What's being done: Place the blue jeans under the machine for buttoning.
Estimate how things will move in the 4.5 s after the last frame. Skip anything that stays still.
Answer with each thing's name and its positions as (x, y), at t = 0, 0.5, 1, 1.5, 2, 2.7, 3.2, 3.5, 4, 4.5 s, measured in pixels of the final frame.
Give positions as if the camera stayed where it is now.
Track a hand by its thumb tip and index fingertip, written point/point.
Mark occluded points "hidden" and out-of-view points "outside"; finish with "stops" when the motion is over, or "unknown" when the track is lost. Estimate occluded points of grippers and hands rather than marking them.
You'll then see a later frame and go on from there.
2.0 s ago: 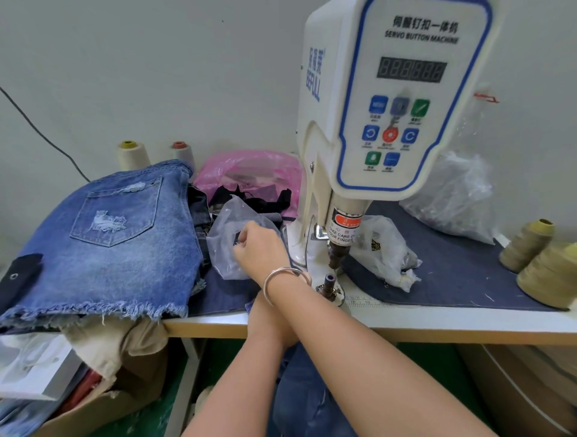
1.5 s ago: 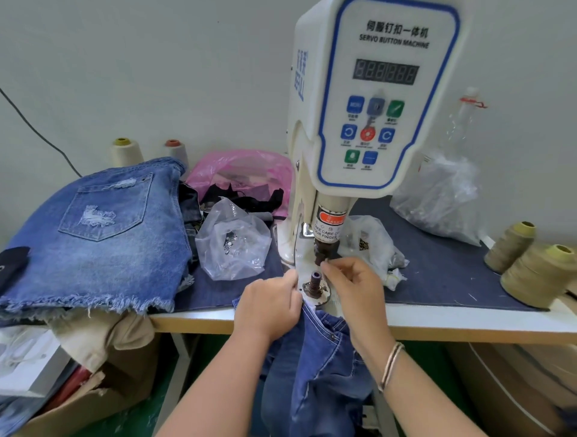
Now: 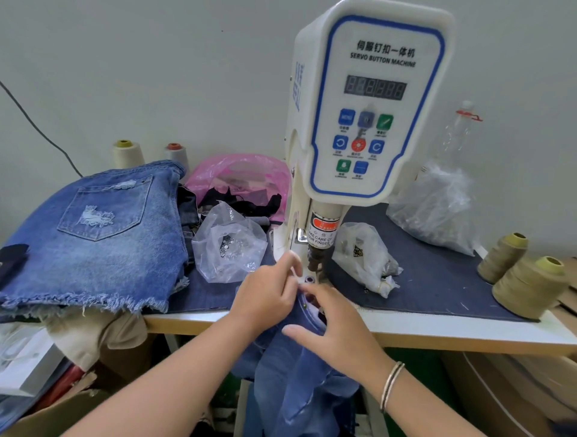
blue jeans: (293, 369) (335, 333) (318, 311) (308, 385) (324, 371) (311, 379) (302, 350) (291, 345) stops
left hand: (290, 273)/(297, 275) (274, 335)/(274, 295) (264, 219)/(254, 219) (283, 324)/(283, 335) (293, 300)/(305, 327) (303, 311)/(301, 298) (280, 289)/(285, 280) (268, 274)/(271, 264) (271, 277)/(273, 265) (272, 279)/(275, 266)
right hand: (283, 322)/(287, 294) (362, 261)/(350, 253) (380, 299)/(386, 249) (310, 347)/(308, 328) (336, 296)/(335, 289) (326, 341)/(297, 316) (319, 280)/(320, 263) (323, 267)/(327, 256) (326, 267)/(332, 260) (326, 268)/(335, 260)

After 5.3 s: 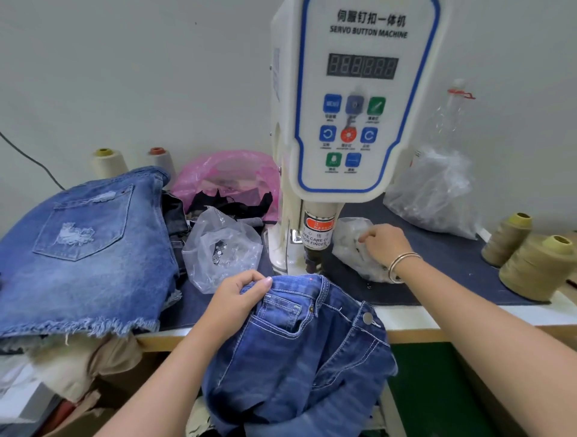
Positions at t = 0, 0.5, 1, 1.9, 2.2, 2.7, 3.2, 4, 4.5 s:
blue jeans: (298, 360) (295, 357) (293, 374) (288, 377) (285, 376) (274, 385) (273, 382) (286, 377) (286, 378)
brass rivet cap: hidden hidden (357, 244) (311, 272) hidden hidden hidden hidden hidden
left hand: (271, 279)/(267, 296) (270, 277)/(266, 297) (281, 298)/(274, 313) (281, 295)/(273, 311) (281, 293)/(273, 308) (270, 294)/(275, 287) (267, 295)/(273, 296) (282, 294)/(272, 309) (282, 294)/(272, 309)
right hand: (372, 237)/(361, 241) (355, 245)/(354, 246) (366, 243)/(369, 250) (314, 273)/(324, 258) (309, 294)/(313, 278) (230, 254)/(224, 254) (230, 255)/(230, 257) (315, 279)/(314, 274) (309, 280)/(304, 279)

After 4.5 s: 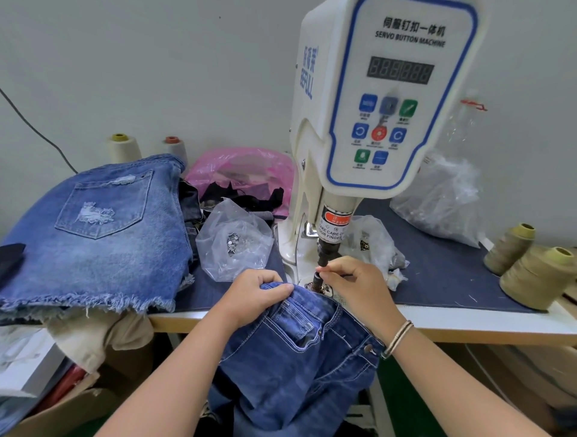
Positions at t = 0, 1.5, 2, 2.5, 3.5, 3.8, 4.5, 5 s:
blue jeans: (293, 365) (312, 337) (317, 342) (309, 344) (289, 354) (285, 350) (288, 359) (286, 367)
brass rivet cap: hidden hidden hidden hidden hidden (364, 240) (325, 266) hidden
left hand: (293, 285)/(282, 299) (288, 258)/(294, 271) (291, 259)/(294, 274) (303, 266)/(307, 278) (274, 291)/(261, 296) (271, 288)/(260, 292) (273, 287)/(263, 293) (275, 286)/(270, 294)
right hand: (319, 273)/(315, 272) (333, 249)/(330, 251) (334, 252)/(331, 252) (332, 273)/(326, 282) (360, 260)/(377, 256) (371, 240)/(364, 246) (317, 272)/(324, 276) (301, 283)/(282, 274)

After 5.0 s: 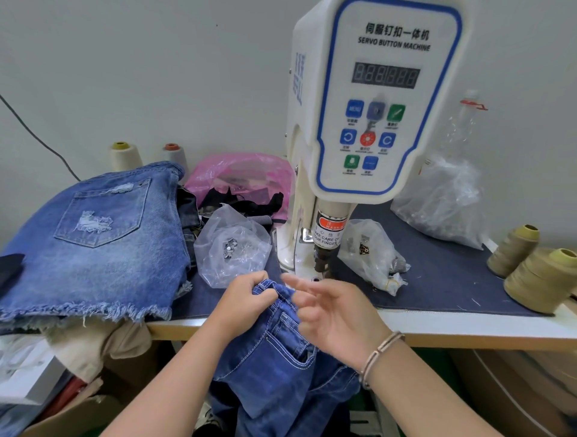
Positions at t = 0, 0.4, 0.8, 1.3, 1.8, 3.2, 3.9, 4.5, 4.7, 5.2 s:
blue jeans: (284, 374) (279, 373) (276, 377) (271, 376) (284, 371) (269, 363) (317, 359) (312, 356) (312, 354) (313, 360)
left hand: (272, 292)/(267, 299) (276, 292)/(274, 298) (271, 292)/(272, 291) (276, 297)/(264, 305) (275, 299)/(260, 299) (271, 289)/(265, 290) (295, 300)/(298, 305) (298, 290)/(297, 295) (297, 290)/(296, 294) (298, 296)/(300, 295)
right hand: (297, 290)/(278, 281) (249, 253)/(239, 251) (242, 249)/(236, 244) (237, 243)/(239, 239) (315, 286)/(314, 297) (290, 387)/(299, 370) (314, 291)/(318, 287) (330, 279)/(340, 279) (331, 280)/(341, 279) (329, 287)/(342, 289)

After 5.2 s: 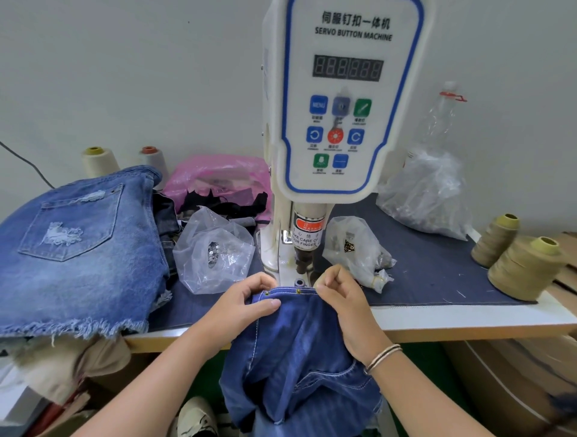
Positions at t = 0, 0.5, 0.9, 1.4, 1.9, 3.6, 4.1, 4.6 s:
blue jeans: (298, 365) (276, 382) (247, 399) (255, 332) (220, 317) (107, 157) (79, 59) (107, 243)
brass rivet cap: (298, 291) (264, 337) hidden hidden hidden hidden hidden hidden
left hand: (280, 300)/(283, 298) (254, 284)/(241, 296) (251, 245)/(224, 268) (134, 238)/(54, 223) (187, 113)/(210, 72) outside unknown
right hand: (313, 288)/(325, 289) (282, 317)/(297, 320) (304, 354)/(295, 306) (357, 267)/(406, 270) (177, 39)/(143, 56) (101, 332)/(205, 171) (200, 135)/(193, 139) (188, 210)/(187, 200)

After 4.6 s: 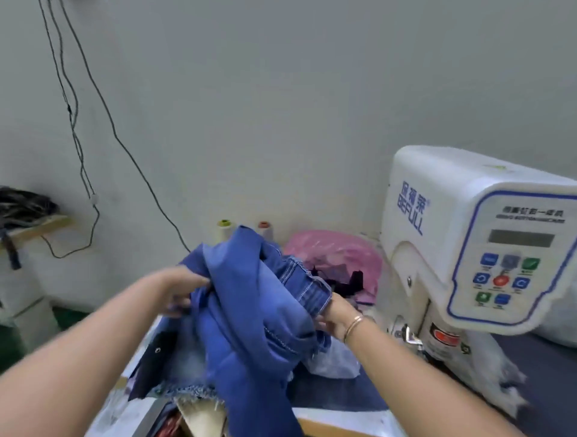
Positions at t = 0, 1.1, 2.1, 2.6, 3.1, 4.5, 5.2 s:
blue jeans: (252, 315) (230, 302) hidden hidden (234, 324) (224, 318) (224, 318)
left hand: (209, 287)/(203, 286) (196, 301)/(182, 297) unknown
right hand: (310, 291)/(313, 284) (257, 278)/(275, 285) unknown

